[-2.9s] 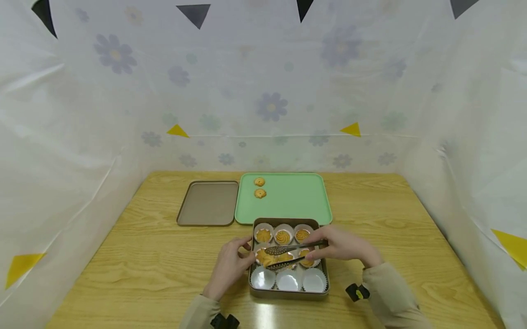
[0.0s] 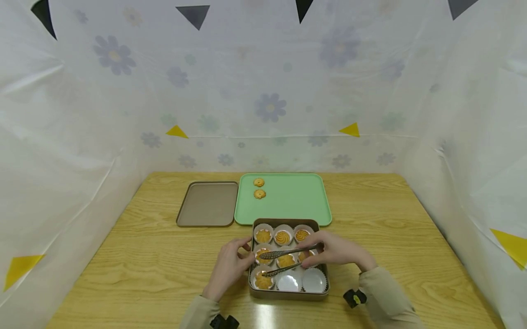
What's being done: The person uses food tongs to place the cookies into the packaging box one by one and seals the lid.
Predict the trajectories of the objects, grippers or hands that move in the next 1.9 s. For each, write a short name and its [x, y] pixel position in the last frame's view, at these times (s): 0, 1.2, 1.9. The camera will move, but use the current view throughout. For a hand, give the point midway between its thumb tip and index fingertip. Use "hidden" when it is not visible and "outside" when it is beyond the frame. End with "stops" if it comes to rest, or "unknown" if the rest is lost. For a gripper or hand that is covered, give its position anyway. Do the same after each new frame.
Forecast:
metal food tongs: [289, 259] [294, 211] [290, 198]
right hand: [301, 260] [302, 216] [296, 207]

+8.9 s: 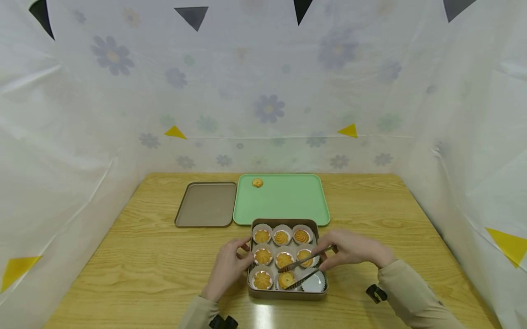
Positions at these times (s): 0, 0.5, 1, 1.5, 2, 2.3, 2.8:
metal food tongs: [308, 266] [308, 267] [308, 264] [307, 252] [305, 227] [302, 212] [288, 196]
right hand: [317, 266] [317, 267] [317, 263] [319, 251] [314, 230] [311, 217] [297, 207]

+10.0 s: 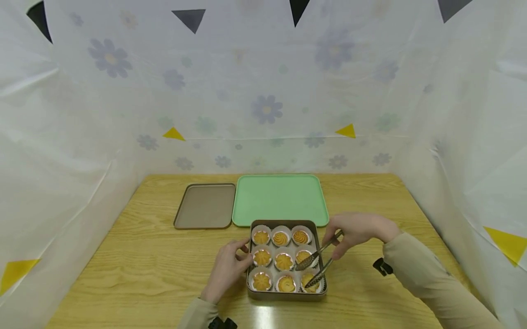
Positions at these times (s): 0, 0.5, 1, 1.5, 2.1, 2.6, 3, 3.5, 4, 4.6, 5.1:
metal food tongs: [319, 261] [318, 250] [322, 228] [347, 209] [350, 214] [351, 215] [352, 215] [351, 215] stops
left hand: [252, 249] [252, 249] [252, 249] [253, 249] [252, 249] [252, 249] [252, 249] [253, 249] [246, 236] [191, 204] [182, 209]
right hand: [330, 256] [332, 249] [332, 230] [350, 214] [355, 225] [354, 228] [359, 234] [359, 237] [352, 222] [339, 224] [336, 226]

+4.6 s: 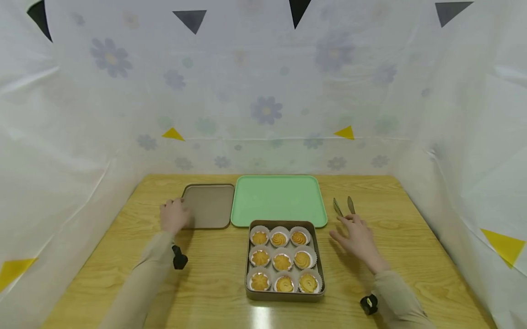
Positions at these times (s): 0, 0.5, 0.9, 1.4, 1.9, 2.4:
square brown metal lid: [204, 207] [205, 206] [204, 206] [203, 203] [209, 197] [238, 191]
left hand: [189, 204] [180, 209] [177, 211] [174, 216] [181, 208] [207, 199]
right hand: [337, 225] [334, 227] [334, 229] [332, 229] [332, 223] [324, 212]

